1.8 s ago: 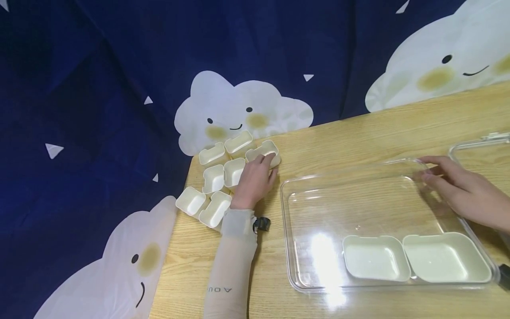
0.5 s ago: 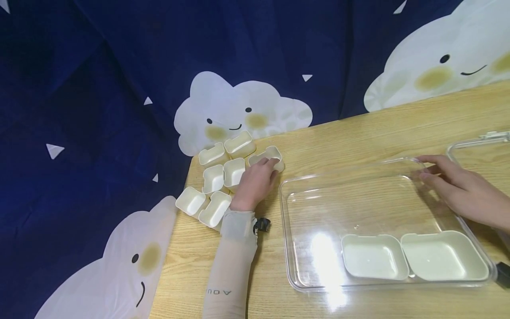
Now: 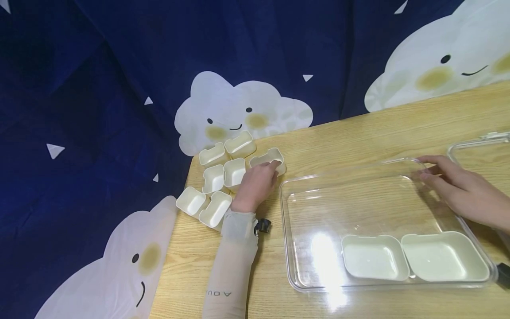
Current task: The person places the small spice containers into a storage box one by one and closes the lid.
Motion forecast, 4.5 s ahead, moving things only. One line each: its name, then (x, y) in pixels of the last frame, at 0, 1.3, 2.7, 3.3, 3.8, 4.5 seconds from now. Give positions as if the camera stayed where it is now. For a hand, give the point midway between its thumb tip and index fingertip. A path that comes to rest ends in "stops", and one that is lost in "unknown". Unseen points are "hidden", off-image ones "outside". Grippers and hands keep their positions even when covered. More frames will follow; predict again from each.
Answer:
small cream plastic container: (269, 161) (269, 165) (271, 165) (278, 163) (281, 161) (297, 168)
left hand: (281, 168) (281, 173) (283, 171) (290, 170) (291, 170) (301, 182)

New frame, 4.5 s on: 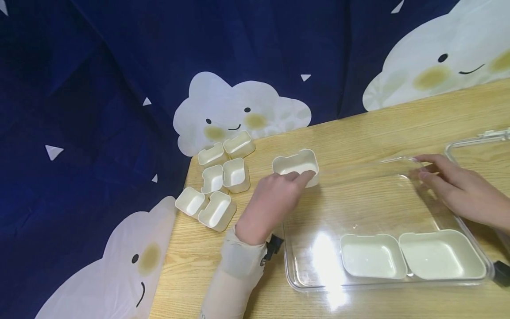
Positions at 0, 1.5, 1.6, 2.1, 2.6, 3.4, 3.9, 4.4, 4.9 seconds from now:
small cream plastic container: (296, 167) (325, 195) (326, 199) (327, 212) (327, 216) (320, 222) (317, 225) (317, 232) (320, 236)
left hand: (299, 182) (326, 214) (327, 219) (328, 229) (332, 234) (327, 245) (323, 250) (317, 262) (320, 268)

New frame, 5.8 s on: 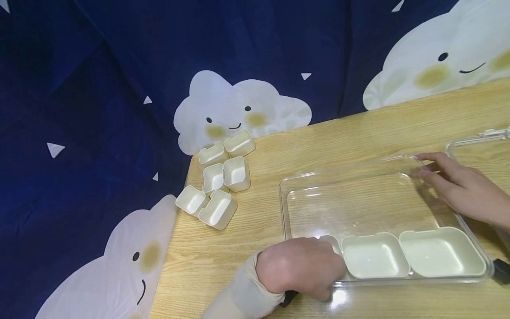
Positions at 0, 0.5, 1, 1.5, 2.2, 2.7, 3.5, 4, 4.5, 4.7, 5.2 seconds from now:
small cream plastic container: (325, 245) (326, 246) (326, 246) (326, 248) (318, 260) stops
left hand: (322, 285) (322, 288) (323, 288) (321, 282) (321, 240) (303, 209) (270, 169) (257, 167) (253, 170) (254, 174) (255, 181)

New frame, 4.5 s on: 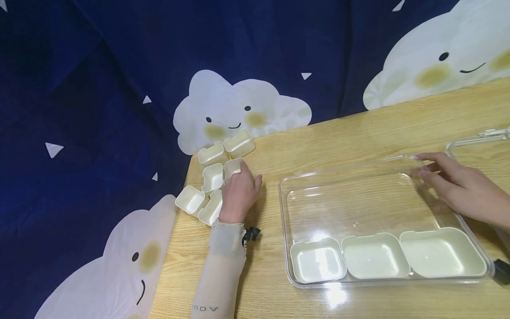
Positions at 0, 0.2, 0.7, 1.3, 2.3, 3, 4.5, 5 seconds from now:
small cream plastic container: (234, 170) (239, 171) (243, 173) (246, 172) (254, 167) (258, 163) (277, 160) (290, 161)
left hand: (253, 169) (254, 174) (255, 181) (256, 183) (263, 175) (267, 170) (286, 170) (295, 178)

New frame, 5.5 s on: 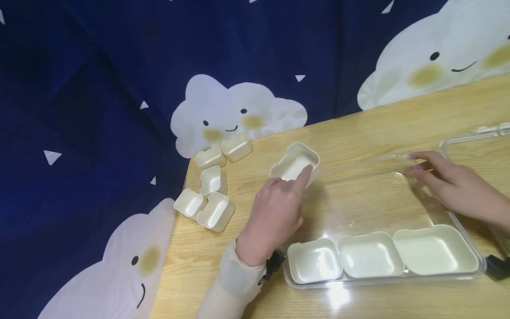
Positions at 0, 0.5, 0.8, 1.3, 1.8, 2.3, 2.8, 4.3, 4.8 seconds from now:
small cream plastic container: (295, 165) (320, 165) (341, 168) (367, 175) (381, 177) (388, 186) (399, 195) (417, 210) (418, 210)
left hand: (302, 185) (321, 188) (338, 194) (362, 195) (374, 192) (381, 200) (399, 212) (430, 234) (433, 236)

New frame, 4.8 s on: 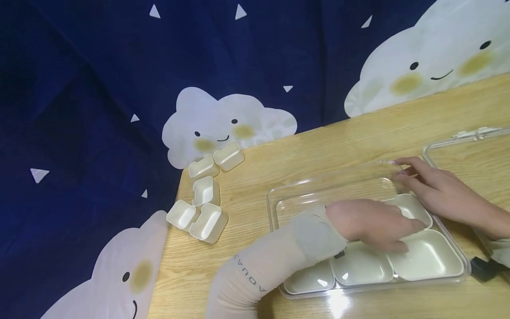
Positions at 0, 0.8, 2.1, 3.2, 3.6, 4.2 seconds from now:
left hand: (419, 239) (412, 233) (329, 169) (254, 195) (226, 214) (224, 222)

